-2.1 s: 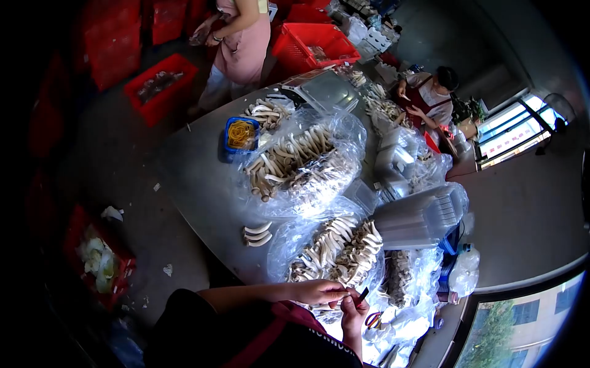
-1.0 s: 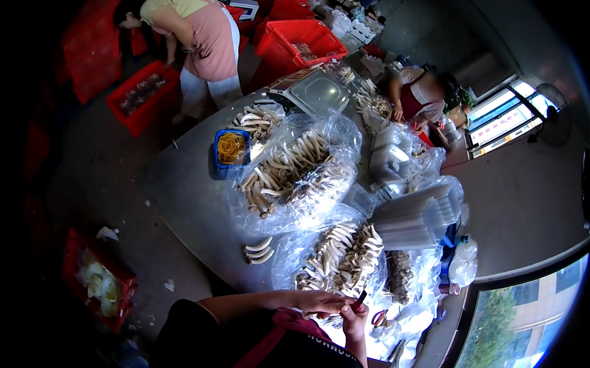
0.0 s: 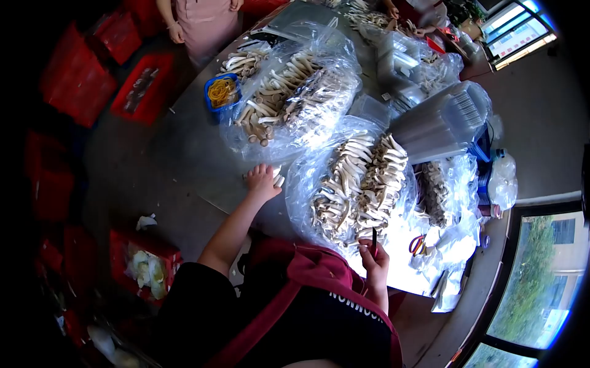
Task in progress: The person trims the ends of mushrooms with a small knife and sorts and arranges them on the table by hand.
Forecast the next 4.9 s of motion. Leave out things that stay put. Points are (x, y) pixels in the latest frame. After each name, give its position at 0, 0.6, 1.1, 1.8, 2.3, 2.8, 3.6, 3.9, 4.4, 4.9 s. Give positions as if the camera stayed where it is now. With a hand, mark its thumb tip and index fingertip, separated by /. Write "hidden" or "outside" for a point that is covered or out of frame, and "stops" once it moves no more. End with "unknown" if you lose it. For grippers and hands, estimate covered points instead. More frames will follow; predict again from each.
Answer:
small red-handled knife: (374, 243) (403, 227) (417, 179) (395, 108) (390, 71) (400, 65) (424, 51) (398, 114) (376, 190) (310, 178)
clear plastic clamshell box with white label: hidden hidden (404, 66) (404, 66) (404, 66) (408, 67) (410, 25) (378, 95) (323, 161) (256, 188)
small bunch of trimmed white mushrooms: (271, 178) (282, 188) (282, 186) (282, 183) (282, 182) (283, 182) (282, 183) (279, 183) (262, 176) (198, 170)
left hand: (279, 188)/(271, 169) (282, 198)/(283, 179) (285, 196)/(281, 179) (285, 193)/(286, 175) (285, 192)/(284, 178) (285, 192)/(285, 176) (283, 193)/(282, 178) (282, 191)/(282, 179) (272, 176)/(272, 169) (202, 172)/(204, 163)
right hand: (362, 248)/(362, 242) (399, 232)/(394, 227) (413, 181)/(412, 176) (395, 105)/(393, 107) (392, 73)/(395, 73) (403, 69)/(405, 71) (420, 49)/(427, 54) (390, 113)/(397, 117) (372, 185)/(371, 183) (308, 186)/(309, 181)

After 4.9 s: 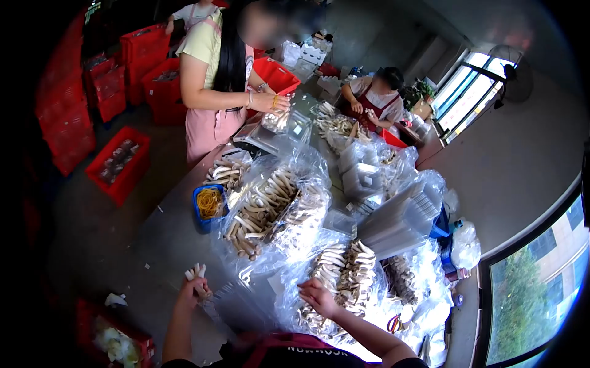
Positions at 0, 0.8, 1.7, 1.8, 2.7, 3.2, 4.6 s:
small red-handled knife: (303, 291) (307, 299) (336, 311) (355, 305) hidden hidden (355, 308)
clear plastic clamshell box with white label: (254, 299) (260, 283) stops
small bunch of trimmed white mushrooms: (197, 280) (265, 311) (278, 309) (283, 308) (286, 303) stops
slender white mushroom: hidden hidden hidden hidden hidden (364, 275) (357, 307)
left hand: (202, 282)/(201, 273) (258, 317)/(270, 308) (272, 316)/(277, 299) (274, 315)/(277, 298) (305, 320)/(308, 313) (306, 310)/(307, 304) (356, 311)/(356, 308)
right hand: (302, 298)/(302, 294) (304, 305)/(303, 301) (334, 315)/(334, 309) (355, 306)/(355, 301) (371, 274)/(375, 270) (367, 276)/(370, 271) (360, 313)/(365, 311)

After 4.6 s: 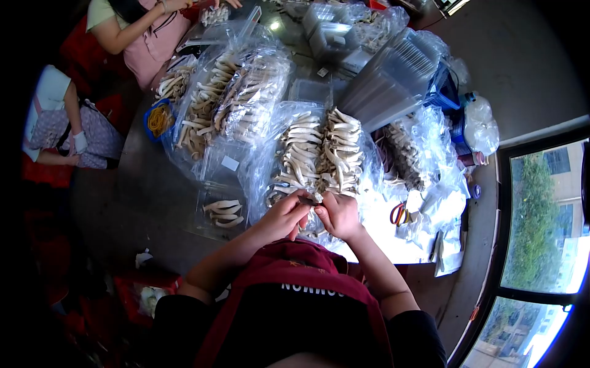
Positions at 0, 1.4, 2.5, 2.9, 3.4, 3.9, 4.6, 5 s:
small red-handled knife: (309, 201) (325, 210) (346, 197) (343, 192) (353, 197) (333, 183) (342, 211) (345, 208)
slender white mushroom: (312, 200) (235, 210) hidden hidden hidden hidden hidden hidden
long white mushroom with small cap: hidden hidden (310, 114) (310, 114) (320, 116) (334, 170) (350, 208) (344, 212)
left hand: (307, 206)/(313, 201) (233, 214)/(238, 207) (310, 134)/(308, 121) (309, 140)/(310, 130) (318, 124)/(318, 118) (326, 182)/(327, 184) (340, 217)/(337, 210) (337, 215)/(337, 213)
right hand: (314, 209)/(326, 205) (313, 216)/(314, 219) (338, 202)/(338, 204) (335, 196)/(334, 199) (346, 200)/(344, 203) (340, 188)/(338, 188) (346, 218)/(349, 218) (348, 212)/(351, 214)

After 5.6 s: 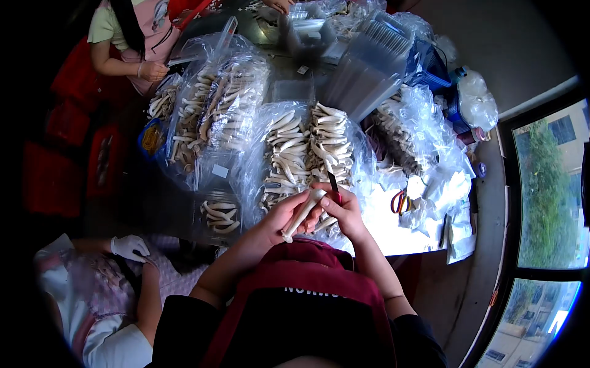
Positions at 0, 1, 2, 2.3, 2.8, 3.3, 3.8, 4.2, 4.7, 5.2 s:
small red-handled knife: (335, 189) (344, 207) (310, 205) (309, 202) (310, 201) (323, 184) (332, 172) (338, 164) (314, 197) (323, 190)
long white mushroom with small cap: (303, 213) (297, 235) (272, 196) (277, 200) (293, 207) (274, 188) (273, 190) (285, 190) (275, 189) (287, 196)
slender white mushroom: hidden hidden hidden hidden hidden hidden hidden (335, 170) (299, 197) (302, 197)
left hand: (304, 191)/(320, 204) (290, 254)/(310, 235) (263, 181)/(277, 182) (268, 183)/(280, 188) (285, 191)/(295, 189) (284, 190)/(285, 192) (286, 195)/(287, 196) (297, 197)/(299, 196) (288, 192)/(293, 188) (302, 206)/(304, 192)
right hand: (323, 199)/(317, 187) (324, 228)/(318, 208) (294, 219)/(296, 210) (294, 215)/(296, 213) (298, 215)/(301, 212) (340, 162)/(340, 159) (338, 152)/(339, 144) (332, 176)/(340, 162) (320, 198)/(310, 188) (323, 199)/(322, 188)

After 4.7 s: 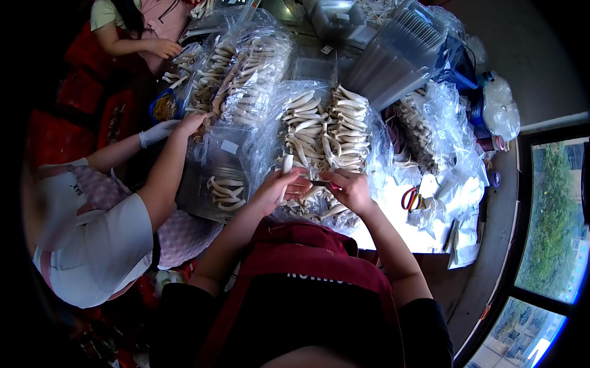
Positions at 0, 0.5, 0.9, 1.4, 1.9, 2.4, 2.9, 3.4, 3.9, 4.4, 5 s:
small red-handled knife: (325, 184) (337, 179) (320, 188) (319, 189) (359, 159) (329, 182) (319, 184) (332, 170) hidden hidden hidden
long white mushroom with small cap: (286, 172) (298, 182) (299, 185) (299, 188) (297, 187) (299, 187) (298, 190) (288, 193) (238, 196) hidden hidden
slender white mushroom: (310, 182) (313, 183) (315, 184) (318, 184) (313, 184) (316, 185) (311, 186) (300, 191) (238, 202) hidden hidden
left hand: (299, 176)/(305, 172) (312, 193)/(316, 179) (314, 193)/(318, 180) (315, 194)/(320, 180) (312, 190)/(317, 183) (313, 192)/(316, 182) (316, 192)/(314, 181) (305, 181)/(311, 176) (236, 200)/(240, 190) (235, 208)/(233, 180) (251, 203)/(243, 179)
right hand: (331, 186)/(323, 174) (335, 188)/(335, 176) (325, 195)/(333, 191) (321, 195)/(333, 188) (360, 166)/(364, 171) (319, 191)/(325, 180) (326, 191)/(328, 190) (342, 176)/(338, 183) (337, 193)/(335, 202) unknown

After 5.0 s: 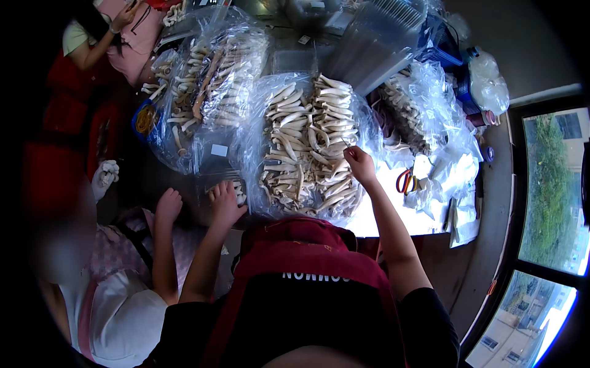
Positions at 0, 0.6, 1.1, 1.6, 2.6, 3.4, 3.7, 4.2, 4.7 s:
small red-handled knife: hidden (351, 128) (354, 135) (326, 164) (315, 184) (334, 158) (347, 142) hidden hidden
slender white mushroom: hidden hidden hidden (302, 180) (303, 195) (295, 182) (276, 175) (275, 176) (270, 179)
left hand: (243, 205)/(232, 181) (112, 191)/(123, 182) outside (307, 188)/(306, 169) (308, 183)/(317, 184) (307, 186)/(307, 183) (282, 163)/(286, 157) (286, 168)/(288, 164) (281, 171)/(283, 170)
right hand: (345, 154)/(348, 152) (350, 129)/(356, 129) (347, 142)/(348, 147) (313, 175)/(315, 172) (319, 190)/(329, 186) (329, 162)/(326, 163) (343, 146)/(347, 139) (345, 142)/(350, 133) (344, 136)/(349, 129)

